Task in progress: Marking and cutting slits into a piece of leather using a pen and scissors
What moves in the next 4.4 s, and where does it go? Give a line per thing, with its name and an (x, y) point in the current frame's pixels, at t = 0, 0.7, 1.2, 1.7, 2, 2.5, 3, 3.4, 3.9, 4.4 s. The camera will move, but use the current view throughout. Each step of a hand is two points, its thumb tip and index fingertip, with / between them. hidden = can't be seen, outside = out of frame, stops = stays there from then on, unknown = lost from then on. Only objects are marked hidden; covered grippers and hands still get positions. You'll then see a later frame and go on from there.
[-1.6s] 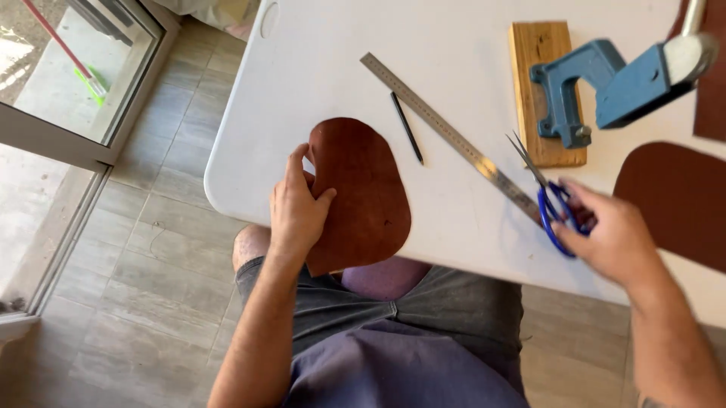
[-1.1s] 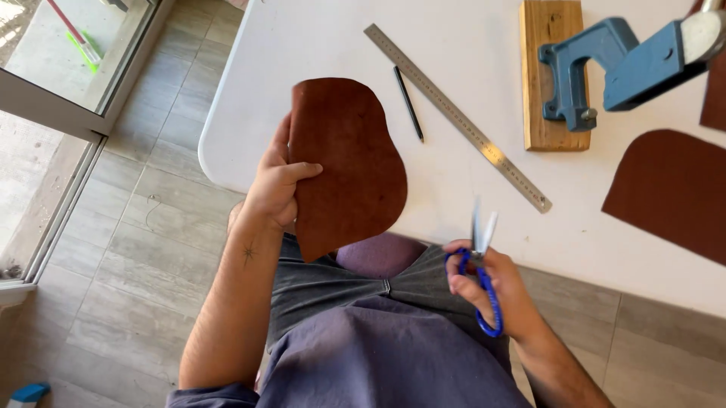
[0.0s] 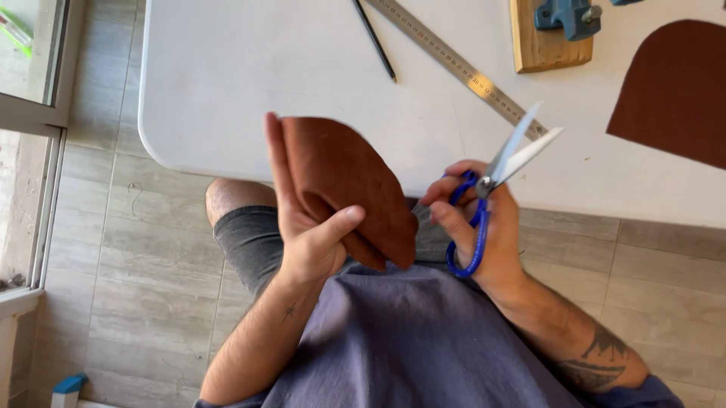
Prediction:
brown leather piece with marked slit: (345, 188) (375, 200) (344, 179) (350, 174) (347, 172) (353, 174) (356, 176) (362, 178) stops
blue-handled scissors: (485, 188) (493, 174) (446, 270) (439, 267) (443, 266) (440, 259) (435, 256) (433, 253) stops
left hand: (363, 207)/(267, 124) (376, 201)/(280, 125) (354, 185)/(241, 114) (365, 193)/(255, 121) (357, 190)/(248, 125) (366, 194)/(267, 136) (381, 200)/(272, 146) (388, 204)/(282, 150) stops
right hand: (432, 205)/(450, 175) (444, 190)/(456, 159) (434, 295)/(413, 263) (425, 284)/(417, 272) (429, 287)/(416, 264) (422, 273)/(411, 250) (415, 268)/(409, 248) (413, 264)/(409, 249) (415, 264)/(410, 255) (415, 259)/(412, 259)

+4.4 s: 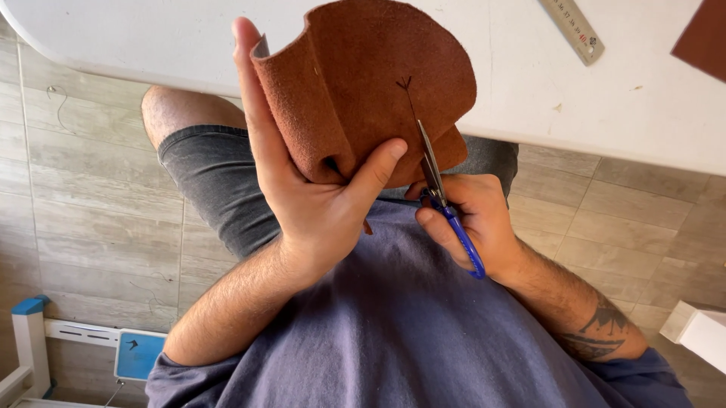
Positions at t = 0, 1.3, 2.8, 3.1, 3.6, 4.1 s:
brown leather piece with marked slit: (365, 93) (367, 99) (365, 103) (320, 90) (329, 103) (340, 124)
blue-handled scissors: (442, 201) (440, 196) (439, 197) (446, 215) (454, 224) (458, 226)
left hand: (402, 140)/(240, 46) (405, 142)/(252, 46) (408, 150)/(264, 61) (361, 124)/(219, 39) (360, 132)/(227, 32) (371, 153)/(242, 46)
right hand: (422, 211)/(413, 207) (418, 201)/(417, 214) (417, 200)/(415, 212) (429, 227)/(416, 218) (438, 242)/(417, 230) (445, 248)/(417, 237)

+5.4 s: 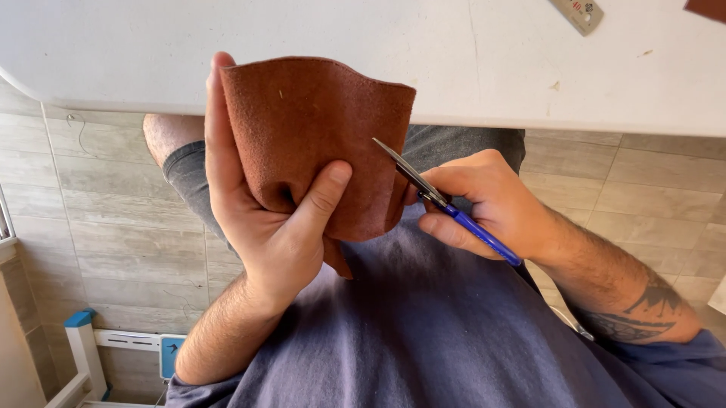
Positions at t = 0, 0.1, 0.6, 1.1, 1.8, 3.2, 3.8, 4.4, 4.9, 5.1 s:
brown leather piece with marked slit: (320, 142) (320, 142) (320, 142) (319, 142) (319, 143) (355, 52) (380, 53) (403, 68) (410, 83) (414, 87)
blue-handled scissors: (440, 202) (440, 202) (437, 202) (437, 202) (434, 201) (523, 183) (475, 185) (437, 168) stops
left hand: (339, 164)/(213, 78) (340, 166)/(215, 80) (341, 164)/(214, 82) (341, 164)/(214, 82) (343, 165)/(215, 83) (345, 111)/(222, 69) outside (344, 51)/(329, 28) (362, 73)/(349, 47) (370, 82)/(357, 49)
right hand: (422, 220)/(409, 204) (421, 221)/(409, 206) (416, 216)/(412, 208) (416, 213)/(413, 211) (414, 221)/(408, 209) (498, 203)/(469, 187) (454, 201)/(437, 195) (418, 184)/(411, 182) stops

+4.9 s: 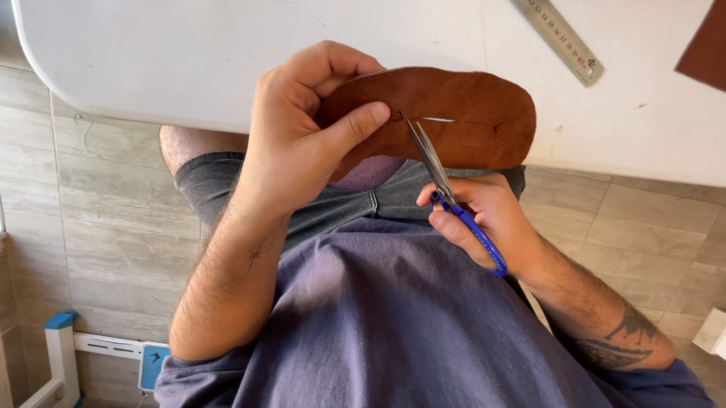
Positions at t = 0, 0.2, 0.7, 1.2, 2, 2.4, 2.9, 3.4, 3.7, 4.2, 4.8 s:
brown leather piece with marked slit: (431, 119) (434, 123) (438, 128) (435, 132) (429, 132) (427, 132) (424, 136) stops
blue-handled scissors: (449, 201) (448, 199) (443, 195) (440, 195) stops
left hand: (387, 107)/(378, 84) (394, 115)/(385, 86) (406, 122)/(391, 100) (406, 126)/(389, 107) (401, 129)/(380, 114) (401, 129)/(380, 116) (401, 133)/(380, 118) (401, 136)/(380, 118) stops
right hand: (430, 213)/(423, 210) (430, 213)/(422, 208) (423, 206)/(418, 197) (418, 206)/(420, 201) (419, 208)/(415, 200) (419, 207)/(413, 197) (419, 207)/(414, 204) stops

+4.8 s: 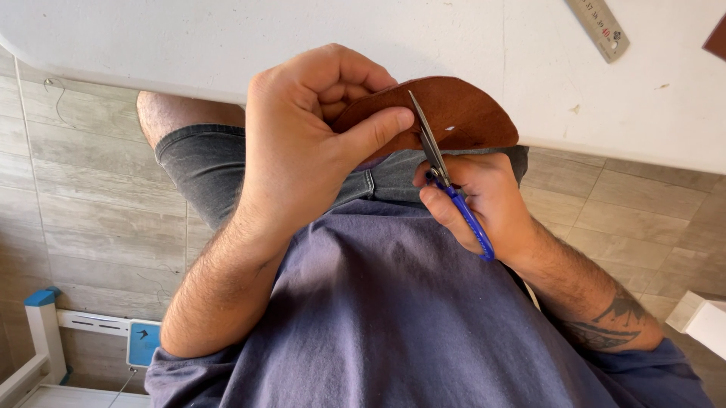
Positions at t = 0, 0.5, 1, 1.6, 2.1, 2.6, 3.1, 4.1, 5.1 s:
brown leather piece with marked slit: (433, 116) (403, 87) (406, 71) (413, 103) (414, 173) (403, 138) (395, 109) (374, 126) (301, 61)
blue-handled scissors: (442, 180) (459, 201) (459, 202) (564, 129) (523, 93) (582, 77) (614, 84) (594, 146) (560, 149)
left hand: (412, 114)/(391, 93) (389, 38)/(373, 8) (379, 28)/outside (393, 109)/outside (369, 190)/outside (266, 207)/(304, 36) (349, 112)/outside (337, 139)/(168, 1) (368, 220)/(348, 153)
right hand: (423, 187)/(421, 191) (443, 212)/(435, 208) (442, 214)/(436, 211) (506, 162)/(496, 132) (465, 155)/(446, 131) (523, 140)/(513, 126) (537, 144)/(519, 112) (506, 174)/(504, 134) (509, 166)/(494, 146)

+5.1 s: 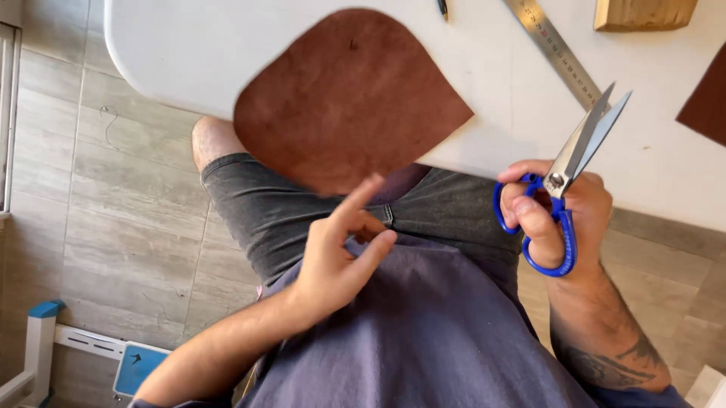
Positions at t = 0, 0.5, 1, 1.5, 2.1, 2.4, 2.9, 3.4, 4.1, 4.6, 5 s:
brown leather piece with marked slit: (349, 102) (398, 130) (428, 86) (422, 99) (431, 102) (438, 114) (438, 120) stops
blue-handled scissors: (556, 184) (520, 206) (461, 218) (420, 212) stops
left hand: (391, 236)/(379, 177) (357, 115)/(348, 107) (372, 58)/(355, 51) (371, 97)/(346, 26) (379, 107)/(353, 62) (383, 127)/(361, 90) (385, 136)/(361, 101) (386, 137)/(360, 105) (384, 138)/(358, 104) (384, 137)/(354, 103) (384, 135)/(355, 97)
right hand: (514, 195)/(501, 180) (488, 210)/(475, 203) (443, 226)/(431, 222) (405, 229)/(395, 222) (402, 227)/(391, 231) (404, 224)/(392, 226) (403, 222)/(418, 250) (404, 222)/(398, 231) (404, 220)/(399, 232) (404, 218)/(400, 232) (401, 221)/(395, 229)

